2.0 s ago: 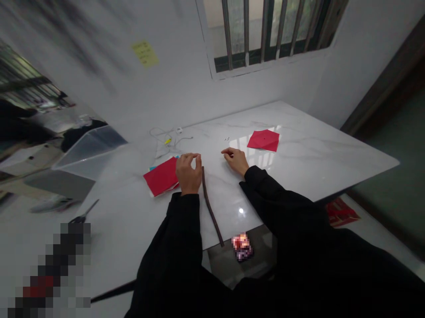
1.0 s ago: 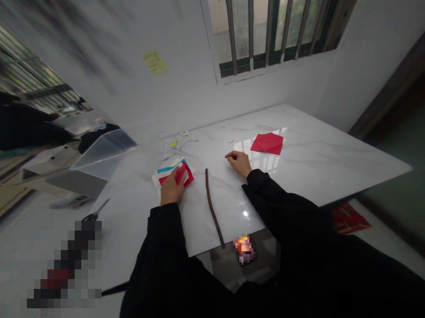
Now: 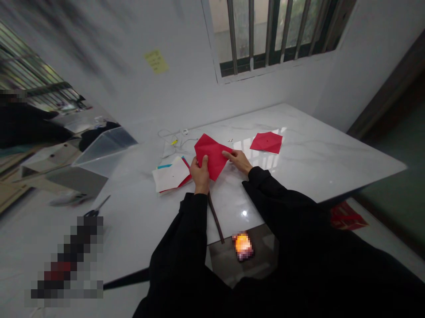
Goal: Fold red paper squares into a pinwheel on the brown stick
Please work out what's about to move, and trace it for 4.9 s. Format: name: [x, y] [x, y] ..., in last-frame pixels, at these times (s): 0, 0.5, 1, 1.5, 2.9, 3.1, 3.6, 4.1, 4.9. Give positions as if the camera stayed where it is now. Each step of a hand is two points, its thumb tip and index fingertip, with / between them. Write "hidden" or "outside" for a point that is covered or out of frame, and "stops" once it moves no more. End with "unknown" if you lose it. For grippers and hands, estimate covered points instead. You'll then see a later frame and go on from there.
red paper sheet: [212, 155] [218, 156] [218, 155] [219, 152] [222, 158] [222, 158] [222, 162] [222, 162] [222, 166]
left hand: [207, 154]/[205, 155] [209, 155]/[212, 161] [204, 155]/[208, 164] [214, 157]/[210, 156] [214, 161]/[211, 164] [214, 161]/[211, 164] [220, 164]/[219, 163] [222, 164]/[221, 162] [225, 166]/[223, 167]
right hand: [223, 151]/[222, 156] [225, 152]/[226, 153] [224, 154]/[229, 154] [227, 150]/[230, 150] [242, 139]/[229, 152] [238, 143]/[230, 156] [223, 162]/[224, 161] [223, 162]/[224, 160] [228, 153]/[228, 159]

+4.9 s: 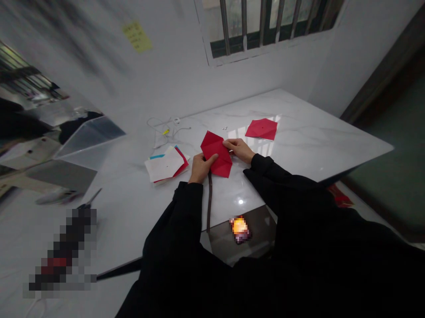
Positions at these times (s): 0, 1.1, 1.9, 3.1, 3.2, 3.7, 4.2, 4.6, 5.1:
red paper sheet: [216, 154] [212, 152] [213, 151] [214, 144] [214, 144] [211, 141] [214, 144] [214, 146] [213, 148]
left hand: [220, 154]/[217, 155] [213, 151]/[211, 152] [214, 150]/[212, 151] [213, 152]/[199, 140] [212, 152]/[199, 140] [207, 147]/[205, 149] [214, 151]/[211, 150] stops
right hand: [222, 141]/[222, 147] [216, 149]/[227, 157] [217, 149]/[227, 155] [217, 147]/[221, 153] [216, 152]/[220, 156] [215, 158]/[221, 161] [215, 155]/[221, 155] [219, 141]/[226, 142] [226, 131]/[225, 143]

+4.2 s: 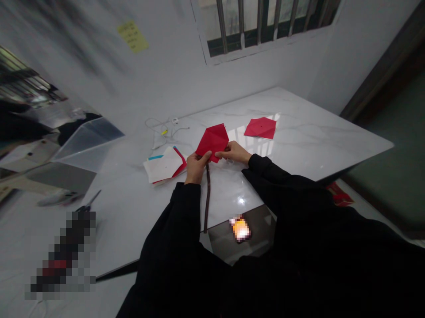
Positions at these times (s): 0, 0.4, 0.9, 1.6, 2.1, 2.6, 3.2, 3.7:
right hand: [213, 155]/[219, 155] [217, 141]/[225, 142] [223, 131]/[224, 142] [216, 148]/[223, 153] stops

